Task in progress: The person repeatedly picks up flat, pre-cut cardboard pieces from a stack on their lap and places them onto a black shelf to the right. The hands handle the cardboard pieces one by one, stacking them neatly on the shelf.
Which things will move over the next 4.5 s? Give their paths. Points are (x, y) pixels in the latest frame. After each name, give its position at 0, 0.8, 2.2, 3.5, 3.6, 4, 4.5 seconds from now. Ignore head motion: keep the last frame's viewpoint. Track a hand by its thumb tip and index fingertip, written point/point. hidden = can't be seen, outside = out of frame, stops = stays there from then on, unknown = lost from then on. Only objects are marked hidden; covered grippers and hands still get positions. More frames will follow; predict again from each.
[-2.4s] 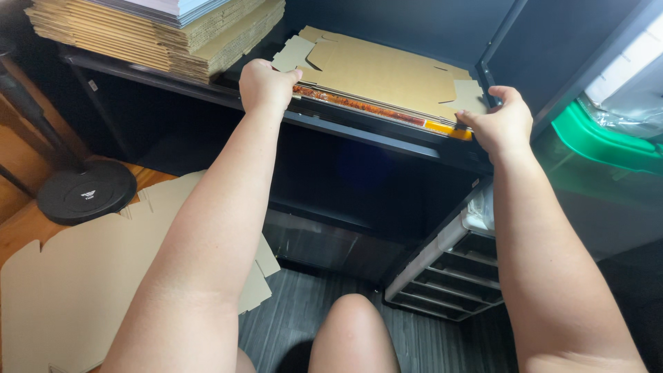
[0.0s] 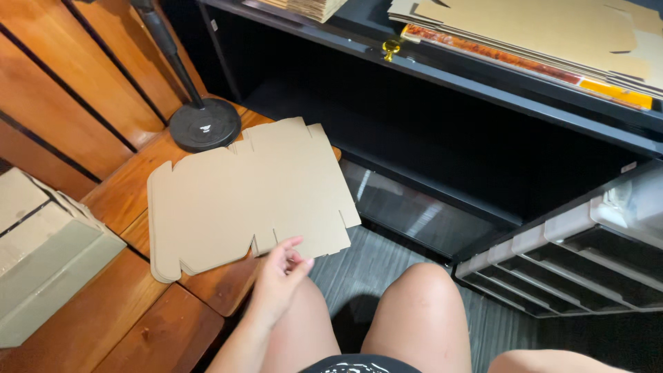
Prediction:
flat die-cut cardboard box blank: (254, 197) (247, 199) (235, 204) (234, 205) (233, 204) (235, 204) (242, 201)
left hand: (310, 261)/(302, 238) (183, 267)/(159, 257) (187, 272)/(156, 264) (169, 263)/(150, 258) (168, 263)/(150, 257) (157, 268)/(151, 257) (157, 267)/(152, 258)
right hand: outside (381, 173)/(380, 166) (351, 211)/(361, 202) (351, 208)/(361, 197) (350, 207)/(362, 196) (356, 202)/(364, 190) (364, 193)/(370, 184)

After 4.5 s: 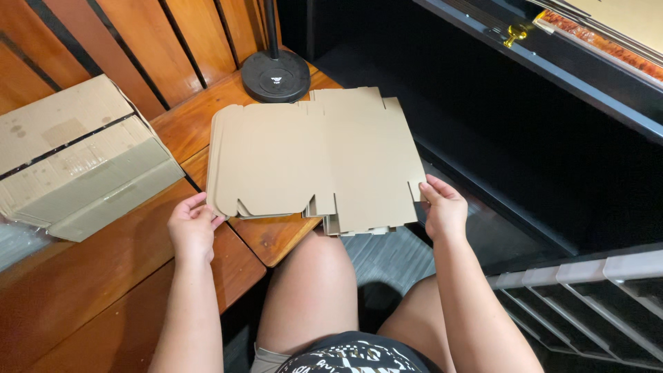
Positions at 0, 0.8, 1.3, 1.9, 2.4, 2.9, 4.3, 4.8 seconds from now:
flat die-cut cardboard box blank: (321, 161) (331, 162) (329, 161) (332, 161) (341, 156) (340, 154) (320, 154) (332, 164)
left hand: (208, 207)/(204, 196) (252, 182)/(232, 184) (248, 179)/(235, 183) (250, 179)/(231, 181) (262, 190)/(249, 178) (253, 176)/(258, 169) (282, 182)/(262, 157) (285, 152)/(277, 144)
right hand: (420, 184)/(427, 176) (425, 189)/(435, 180) (423, 191)/(432, 181) (416, 191)/(428, 182) (446, 173)/(444, 170) (392, 158)/(372, 153) (361, 184)/(363, 169) (386, 187)/(381, 171)

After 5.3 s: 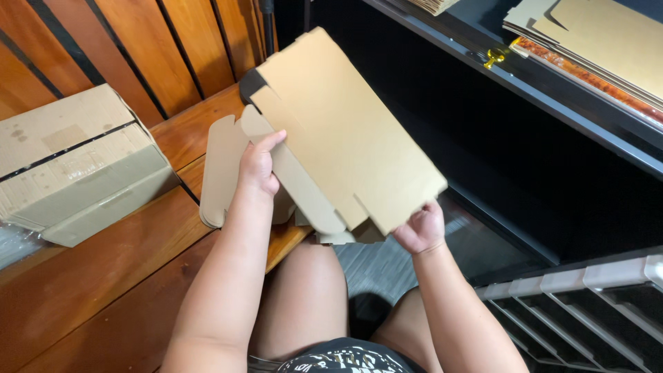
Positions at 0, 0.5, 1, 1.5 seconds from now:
flat die-cut cardboard box blank: (342, 140) (332, 115) (347, 134) (404, 125)
left hand: (284, 132)/(271, 125) (290, 129)/(274, 131) (295, 145)/(272, 135) (299, 162)/(282, 126)
right hand: (414, 193)/(398, 183) (399, 184)/(413, 178) (386, 192)/(410, 161) (467, 211)/(508, 164)

